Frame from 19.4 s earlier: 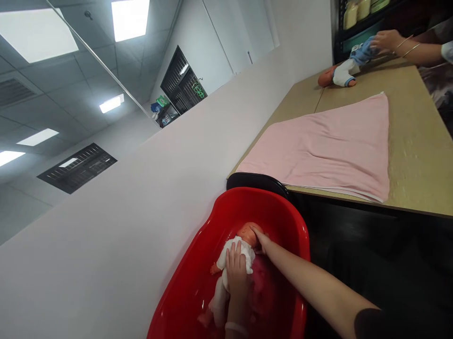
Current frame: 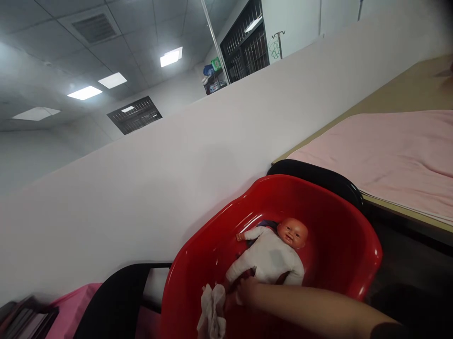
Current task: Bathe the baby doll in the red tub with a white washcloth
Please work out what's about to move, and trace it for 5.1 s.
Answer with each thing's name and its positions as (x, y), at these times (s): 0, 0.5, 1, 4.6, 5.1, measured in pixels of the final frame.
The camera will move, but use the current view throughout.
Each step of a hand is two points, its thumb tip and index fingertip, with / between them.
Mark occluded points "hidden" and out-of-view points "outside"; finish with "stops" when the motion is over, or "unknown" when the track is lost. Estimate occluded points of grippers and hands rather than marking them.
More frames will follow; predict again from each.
white washcloth: hidden hidden (244, 275) (225, 247) (229, 248)

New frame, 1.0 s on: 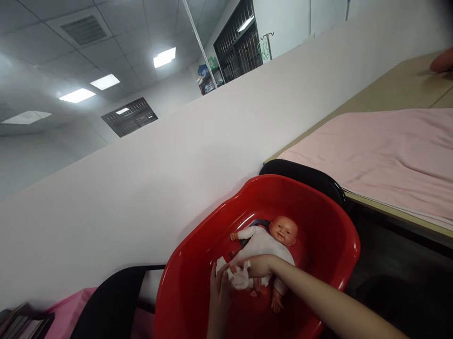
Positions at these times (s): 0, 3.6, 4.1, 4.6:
white washcloth: (236, 274) (217, 248) (222, 249) (211, 256)
left hand: (227, 269)/(229, 267) (216, 250)/(214, 241) (223, 251)/(227, 243) (206, 256)/(207, 247)
right hand: (243, 284)/(240, 280) (232, 263)/(227, 254) unknown

